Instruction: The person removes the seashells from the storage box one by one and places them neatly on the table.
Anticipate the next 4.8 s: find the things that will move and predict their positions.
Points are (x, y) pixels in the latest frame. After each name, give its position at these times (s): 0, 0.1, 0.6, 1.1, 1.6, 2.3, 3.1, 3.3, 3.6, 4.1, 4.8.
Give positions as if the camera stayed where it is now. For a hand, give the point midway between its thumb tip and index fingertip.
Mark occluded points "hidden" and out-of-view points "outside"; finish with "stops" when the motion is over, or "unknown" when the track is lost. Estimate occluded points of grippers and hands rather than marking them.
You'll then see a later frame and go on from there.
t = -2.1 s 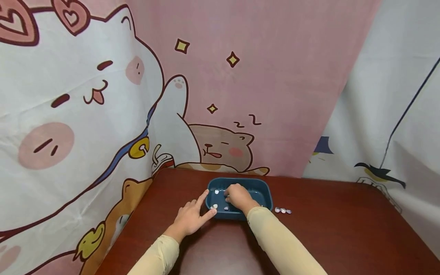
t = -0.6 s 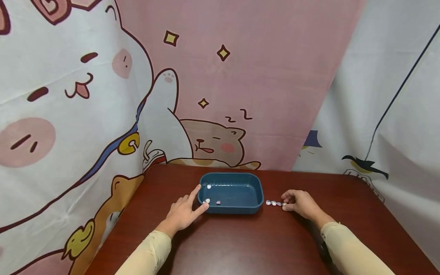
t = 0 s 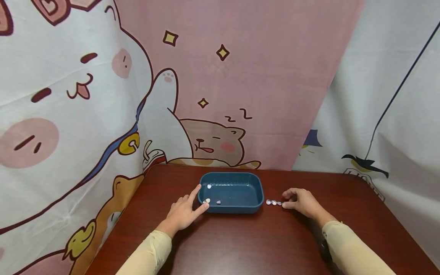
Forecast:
small purplish seashell: (219, 202) (219, 202) (219, 202) (219, 202) (220, 198) (221, 194) (293, 203) stops
right hand: (288, 199) (289, 185) (232, 189) (229, 206) (217, 206) (227, 194) (299, 203) (298, 204) (297, 204) (291, 192) (217, 192)

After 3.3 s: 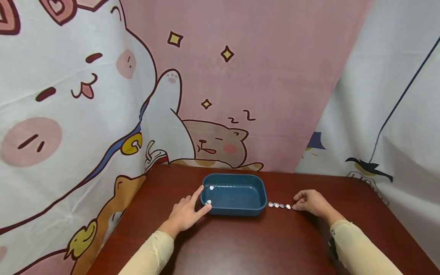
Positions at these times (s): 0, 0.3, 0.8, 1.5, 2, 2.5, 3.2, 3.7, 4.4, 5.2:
round white seashell: (211, 187) (211, 187) (211, 187) (211, 187) (211, 187) (211, 194) hidden hidden hidden (283, 189)
right hand: (300, 206) (299, 206) (294, 194) (220, 194) (216, 194) (216, 199) (220, 201) (224, 200) (241, 190) (288, 189)

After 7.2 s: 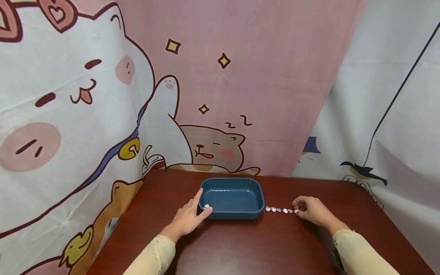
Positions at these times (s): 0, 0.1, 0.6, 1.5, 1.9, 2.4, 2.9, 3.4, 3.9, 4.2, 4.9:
pinkish white seashell: (207, 206) (207, 206) (207, 206) (207, 206) (207, 206) (207, 206) (207, 206) (207, 206) (207, 206) (210, 203) (216, 197)
right hand: (300, 211) (300, 212) (300, 212) (299, 212) (300, 213) (275, 185) (231, 191) (242, 200) (212, 207) (212, 209) (222, 199)

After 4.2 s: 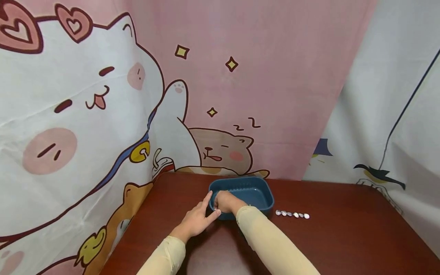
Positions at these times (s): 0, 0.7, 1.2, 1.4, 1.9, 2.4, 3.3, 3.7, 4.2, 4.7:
pinkish white seashell: (218, 206) (224, 200) (227, 201) (240, 191) (285, 209) (281, 217) (313, 215) stops
right hand: (220, 212) (230, 202) (233, 201) (245, 193) (290, 210) (288, 220) (319, 218) (317, 219) (319, 219) (312, 210)

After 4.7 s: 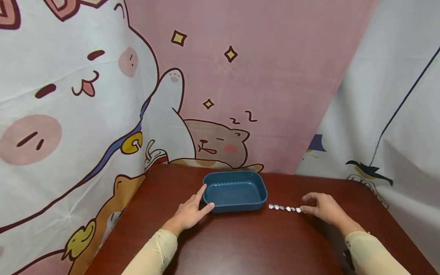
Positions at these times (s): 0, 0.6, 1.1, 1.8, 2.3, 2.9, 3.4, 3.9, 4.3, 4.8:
small pale seashell: hidden hidden hidden hidden hidden (216, 199) (219, 196) (220, 197) (222, 197) (234, 195)
right hand: (305, 205) (245, 185) (231, 200) (216, 204) (216, 202) (221, 202) (224, 198) (224, 200) (226, 201) (237, 194)

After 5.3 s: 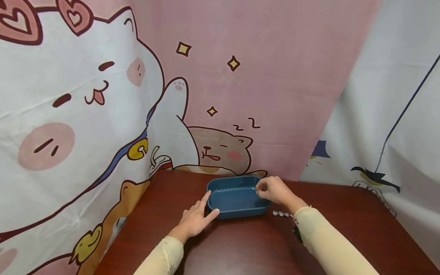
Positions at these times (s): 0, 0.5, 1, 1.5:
small pale seashell: (258, 191) (299, 200) (317, 215) (316, 217)
right hand: (262, 193) (303, 202) (322, 217) (321, 220)

